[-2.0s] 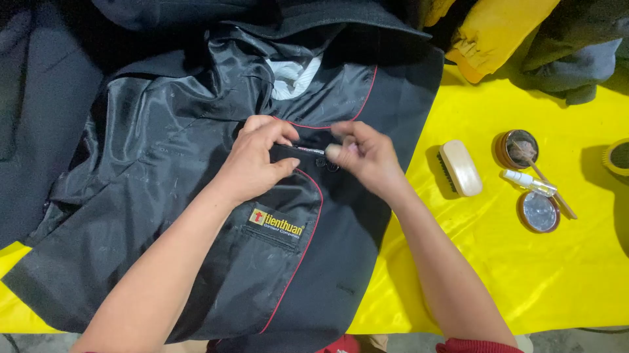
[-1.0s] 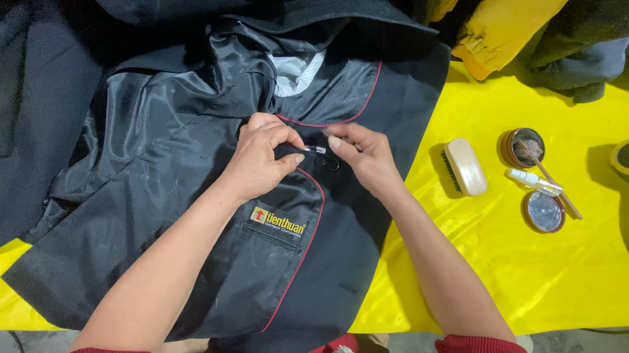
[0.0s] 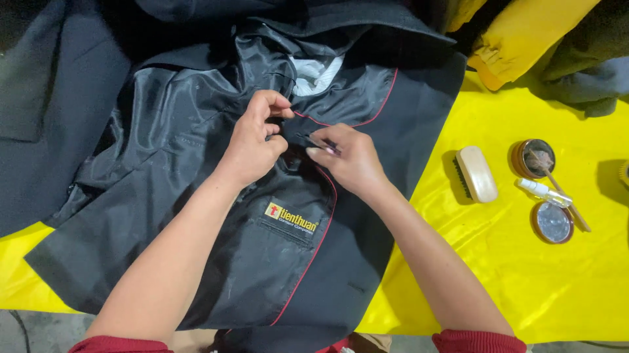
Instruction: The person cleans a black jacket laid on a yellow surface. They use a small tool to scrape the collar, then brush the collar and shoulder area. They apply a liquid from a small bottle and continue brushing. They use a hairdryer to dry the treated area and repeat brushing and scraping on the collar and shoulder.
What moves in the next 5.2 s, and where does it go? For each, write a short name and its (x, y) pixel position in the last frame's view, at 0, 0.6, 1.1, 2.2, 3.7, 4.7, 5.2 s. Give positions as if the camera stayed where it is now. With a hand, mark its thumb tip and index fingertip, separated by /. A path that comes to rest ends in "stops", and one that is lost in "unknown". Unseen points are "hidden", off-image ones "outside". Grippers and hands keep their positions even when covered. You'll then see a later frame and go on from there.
black suit jacket: (236, 162) (234, 159) (235, 158) (237, 153) (268, 153) (264, 150) (262, 150)
pink-handled thread snips: (323, 145) (333, 136) (379, 123) (337, 139) (419, 170) (406, 164) (402, 162)
left hand: (279, 139)/(287, 105) (293, 121)/(282, 138) (283, 119)/(280, 138) (283, 119)/(284, 126) (346, 183)/(344, 160) (333, 152)/(339, 145) (330, 151)/(330, 144)
right hand: (311, 152)/(312, 139) (320, 148)/(321, 143) (369, 98)/(356, 89) (315, 131)/(312, 120) (413, 148)/(395, 151) (394, 145)/(381, 149) (391, 149)/(381, 150)

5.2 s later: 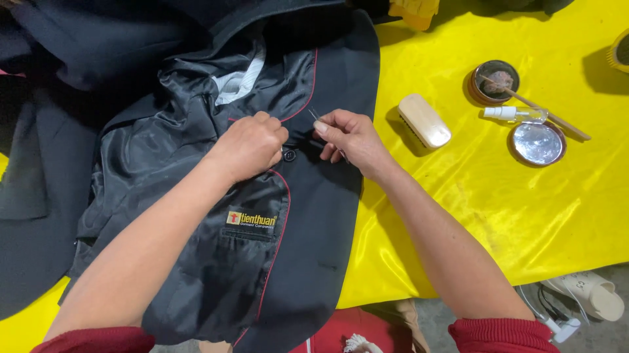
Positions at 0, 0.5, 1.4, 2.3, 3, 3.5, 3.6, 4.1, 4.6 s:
pink-handled thread snips: (328, 133) (305, 145) (319, 137) (285, 165) (370, 186) (386, 196) stops
wooden bristle brush: (424, 122) (424, 122) (424, 122) (424, 122) (424, 122) (369, 120) (305, 161) (301, 123) (276, 104)
left hand: (277, 146)/(276, 140) (278, 139)/(279, 132) (271, 138)/(266, 137) (225, 188)/(206, 147) (280, 211)/(267, 158) (306, 233)/(307, 191) stops
right hand: (317, 125)/(315, 129) (301, 143)/(297, 133) (311, 130)/(306, 130) (274, 161)/(272, 160) (366, 202)/(363, 179) (364, 133)/(359, 108) (303, 172)/(295, 153) (299, 145)/(281, 128) (270, 134)/(260, 122)

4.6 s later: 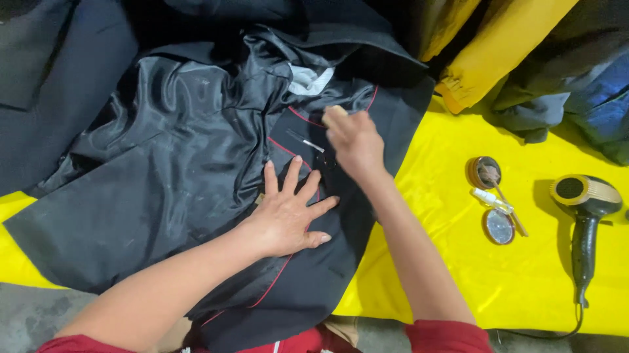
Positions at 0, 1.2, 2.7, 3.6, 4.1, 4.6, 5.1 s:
wooden bristle brush: (338, 120) (384, 137) (419, 189) (432, 205) stops
black and gold hair dryer: (587, 208) (587, 208) (587, 208) (585, 205) (598, 203) (423, 204) (471, 190)
left hand: (327, 238)/(331, 203) (326, 239)/(329, 203) (319, 191)/(305, 144) (330, 193)/(328, 147) (327, 194)/(325, 150) (294, 172)/(272, 117) (291, 178)/(279, 123)
right hand: (317, 140)/(312, 127) (385, 137)/(377, 123) (405, 194)/(414, 169) (564, 230)/(582, 232) (572, 269)/(563, 241) (432, 278)/(419, 235) (464, 253)/(466, 218)

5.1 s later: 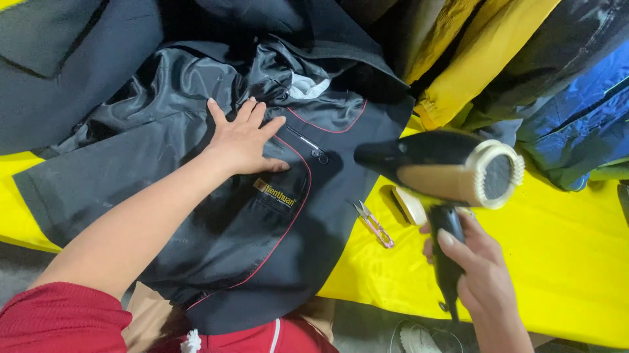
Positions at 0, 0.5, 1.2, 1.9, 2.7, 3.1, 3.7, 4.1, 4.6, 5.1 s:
black suit jacket: (241, 137) (241, 137) (241, 137) (241, 137) (242, 135) (237, 131) (227, 123) (226, 125) (224, 128) (221, 153)
pink-handled thread snips: (374, 225) (374, 225) (374, 225) (374, 225) (374, 225) (401, 213) (438, 232) stops
wooden bristle brush: (409, 206) (409, 206) (409, 206) (409, 206) (439, 191) (446, 202) stops
black and gold hair dryer: (444, 179) (462, 185) (563, 198) (527, 212) stops
left hand: (290, 165)/(282, 117) (299, 174)/(293, 124) (345, 195)/(346, 155) (338, 199)/(342, 159) (263, 211)/(265, 199) (264, 211)/(262, 185) (232, 195)/(228, 198) (229, 192)/(207, 203) (217, 201)/(192, 213) (202, 241)/(184, 238)
right hand: (437, 232)/(439, 207) (452, 241)/(453, 208) (542, 230)/(571, 216) (504, 227)/(529, 226) (394, 209)/(409, 183) (396, 221)/(402, 204) (370, 153)/(380, 139) (371, 149)/(380, 135) (374, 138)/(383, 123) (380, 190)/(386, 170)

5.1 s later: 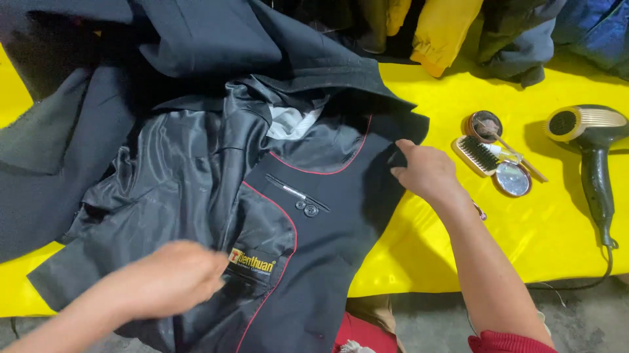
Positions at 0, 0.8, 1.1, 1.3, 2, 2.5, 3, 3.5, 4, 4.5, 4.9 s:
pink-handled thread snips: (479, 211) (479, 211) (479, 211) (479, 211) (479, 211) (459, 187) (462, 205) stops
wooden stick with fluffy swab tip: (513, 152) (513, 152) (513, 152) (513, 152) (513, 152) (513, 152) (504, 138) (489, 113) (406, 142) (383, 170) (405, 136)
left hand: (222, 275)/(204, 277) (318, 154)/(309, 126) (294, 100)/(310, 110) (277, 90)/(299, 99) (286, 136)/(291, 126) (286, 138)/(290, 129) (281, 130)/(295, 124) (288, 141)/(301, 125) (308, 185)/(304, 136) stops
right hand: (394, 167)/(397, 141) (351, 108)/(370, 74) (339, 143)/(346, 120) (288, 161)/(293, 133) (342, 202)/(349, 171) (454, 197)/(459, 186) (494, 137)/(495, 120) (484, 125)/(482, 107) (369, 141)/(363, 144) (358, 163)/(346, 158) (370, 130)/(364, 129)

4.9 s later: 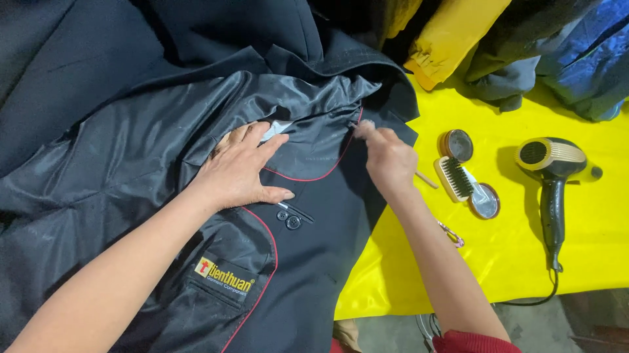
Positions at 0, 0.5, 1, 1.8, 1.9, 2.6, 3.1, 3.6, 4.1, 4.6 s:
wooden stick with fluffy swab tip: (397, 157) (351, 160) (308, 178) (403, 155) (367, 184) (405, 190) (363, 186) (346, 168) (311, 167) (308, 161)
left hand: (288, 199)/(285, 138) (275, 194)/(278, 125) (225, 115)/(258, 97) (287, 195)/(280, 137) (288, 203)/(283, 138) (287, 210)/(284, 143) (287, 210)/(281, 140) (286, 207)/(274, 124) (210, 126)/(253, 106) (163, 102)/(243, 95)
right hand: (360, 144)/(354, 142) (317, 152)/(309, 147) (274, 162)/(259, 155) (369, 140)/(359, 133) (345, 168)/(334, 164) (360, 185)/(349, 174) (334, 175)/(323, 171) (320, 149)/(309, 146) (271, 160)/(263, 152) (267, 152)/(257, 147)

